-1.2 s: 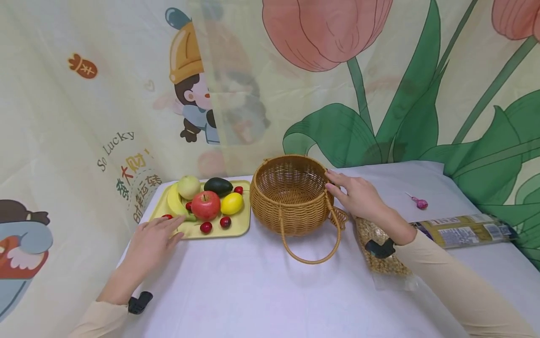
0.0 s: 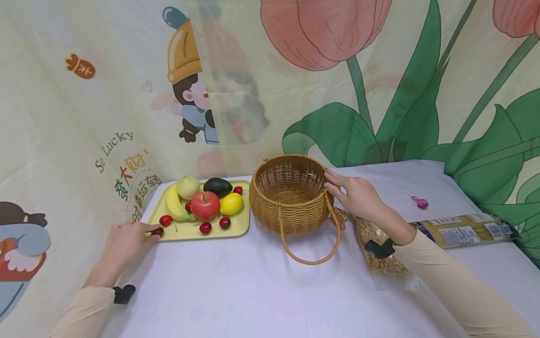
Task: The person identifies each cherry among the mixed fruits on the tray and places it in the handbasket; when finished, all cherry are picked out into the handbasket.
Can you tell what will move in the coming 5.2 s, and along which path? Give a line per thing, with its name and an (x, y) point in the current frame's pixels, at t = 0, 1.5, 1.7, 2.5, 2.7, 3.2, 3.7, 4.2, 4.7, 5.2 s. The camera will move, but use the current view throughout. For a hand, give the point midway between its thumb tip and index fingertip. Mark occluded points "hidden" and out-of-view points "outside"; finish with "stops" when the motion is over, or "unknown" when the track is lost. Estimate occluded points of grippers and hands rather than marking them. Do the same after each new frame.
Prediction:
dark red cherry: (157, 231) (171, 218) (182, 210) (263, 172) (278, 168) (301, 173) (313, 174) (318, 184) (317, 186) hidden
left hand: (158, 235) (170, 222) (180, 214) (263, 174) (278, 170) (302, 173) (314, 176) (315, 188) stops

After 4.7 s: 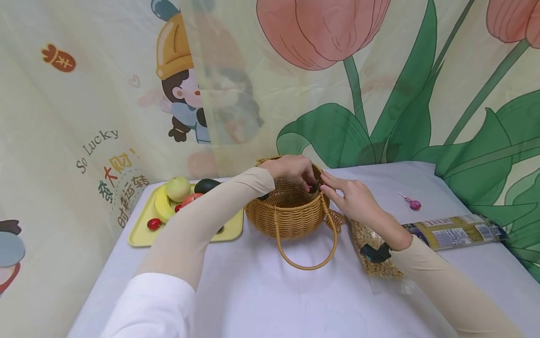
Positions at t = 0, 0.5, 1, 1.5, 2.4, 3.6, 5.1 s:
dark red cherry: (313, 188) hidden hidden hidden (302, 205) stops
left hand: (310, 191) (310, 190) (311, 181) (294, 164) (179, 173) (151, 227) (149, 230)

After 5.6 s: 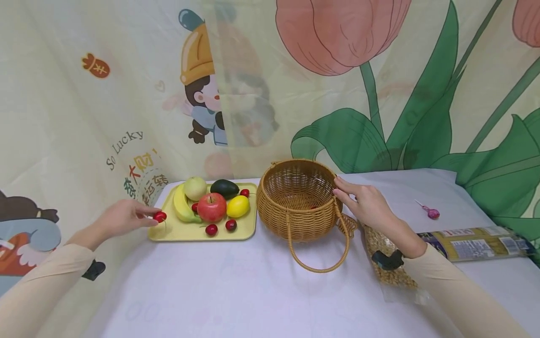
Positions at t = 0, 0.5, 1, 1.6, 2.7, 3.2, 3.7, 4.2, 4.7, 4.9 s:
bright red cherry: (159, 217) (174, 196) (221, 173) (284, 172) (319, 170) (323, 177) (324, 187) (325, 189) (306, 192) (299, 193)
left hand: (157, 221) (171, 200) (218, 177) (282, 175) (318, 173) (322, 180) (323, 188) stops

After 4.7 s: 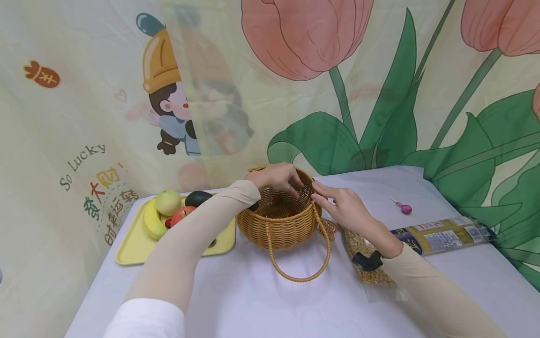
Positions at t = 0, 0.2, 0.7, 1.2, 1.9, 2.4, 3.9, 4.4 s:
left hand: (301, 193) (301, 190) (298, 178) (272, 168) (185, 182) (153, 211) (173, 226) (173, 225)

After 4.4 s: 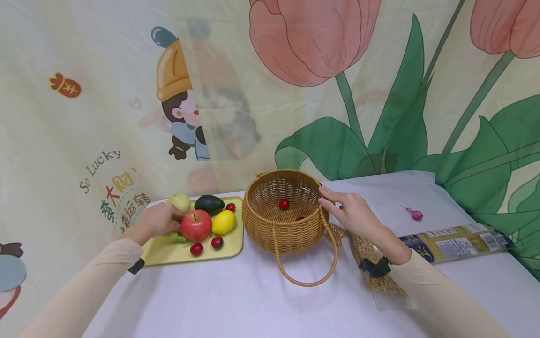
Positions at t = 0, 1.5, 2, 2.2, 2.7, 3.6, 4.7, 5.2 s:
dark red cherry: hidden (174, 220) (174, 220) (175, 217) (195, 192) (270, 182) (302, 191) (304, 196)
left hand: (183, 228) (175, 223) (175, 222) (176, 220) (196, 197) (270, 186) (303, 195) (306, 203)

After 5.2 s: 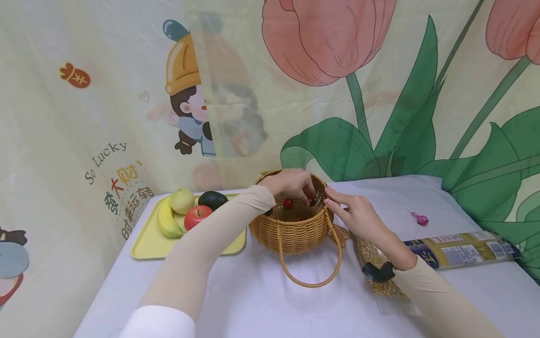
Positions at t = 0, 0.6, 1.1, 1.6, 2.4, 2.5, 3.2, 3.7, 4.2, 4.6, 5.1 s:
dark red cherry: (310, 196) (312, 198) (307, 213) stops
left hand: (311, 203) (312, 202) (312, 202) (313, 196) (302, 179) (296, 178) (254, 172) (230, 178) (229, 193) (234, 200) (238, 203)

